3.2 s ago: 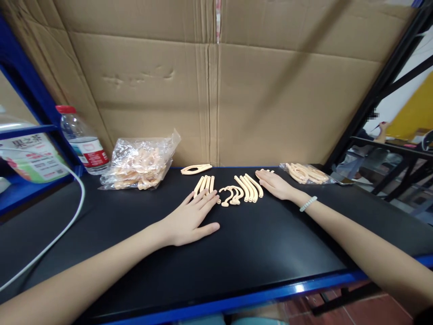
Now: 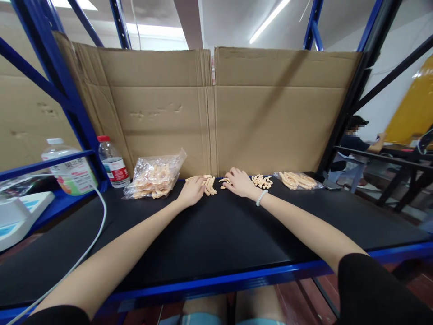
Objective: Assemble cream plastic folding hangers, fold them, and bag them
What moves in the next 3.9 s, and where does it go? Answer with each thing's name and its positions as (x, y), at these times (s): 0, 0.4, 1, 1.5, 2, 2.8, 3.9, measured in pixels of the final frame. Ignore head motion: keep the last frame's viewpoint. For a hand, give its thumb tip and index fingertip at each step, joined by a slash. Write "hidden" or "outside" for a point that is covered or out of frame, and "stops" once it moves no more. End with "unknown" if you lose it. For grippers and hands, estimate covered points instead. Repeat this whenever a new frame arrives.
cream plastic hanger body: (197, 179) (199, 177) (223, 187) (209, 196) (222, 200) (213, 223) (209, 217)
curved cream hanger arm: hidden hidden hidden (226, 201) (240, 175) (240, 192) (212, 219)
left hand: (206, 185)/(208, 180) (199, 181)/(197, 176) (218, 191)/(217, 193) (211, 192)/(211, 193) (225, 206)/(224, 211) (223, 208)/(227, 210) (223, 200)/(221, 208)
right hand: (223, 183)/(226, 179) (235, 190)/(236, 190) (233, 187)/(231, 187) (234, 196)/(239, 198) (234, 187)/(236, 187) (226, 202)/(224, 199) (272, 178)/(267, 174)

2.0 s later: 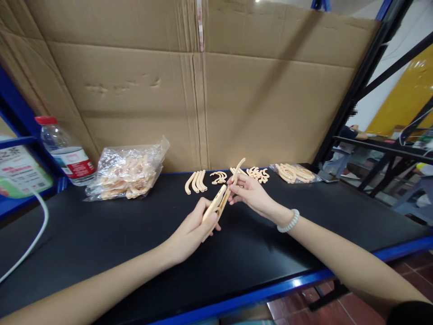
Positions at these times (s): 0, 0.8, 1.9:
cream plastic hanger body: (214, 209) (202, 243) (196, 235)
curved cream hanger arm: (237, 172) (237, 193) (202, 229)
left hand: (218, 213)/(217, 216) (215, 214)/(220, 215) (215, 203)/(212, 213)
right hand: (229, 187)/(231, 186) (219, 208)/(217, 203) (270, 172)/(264, 168)

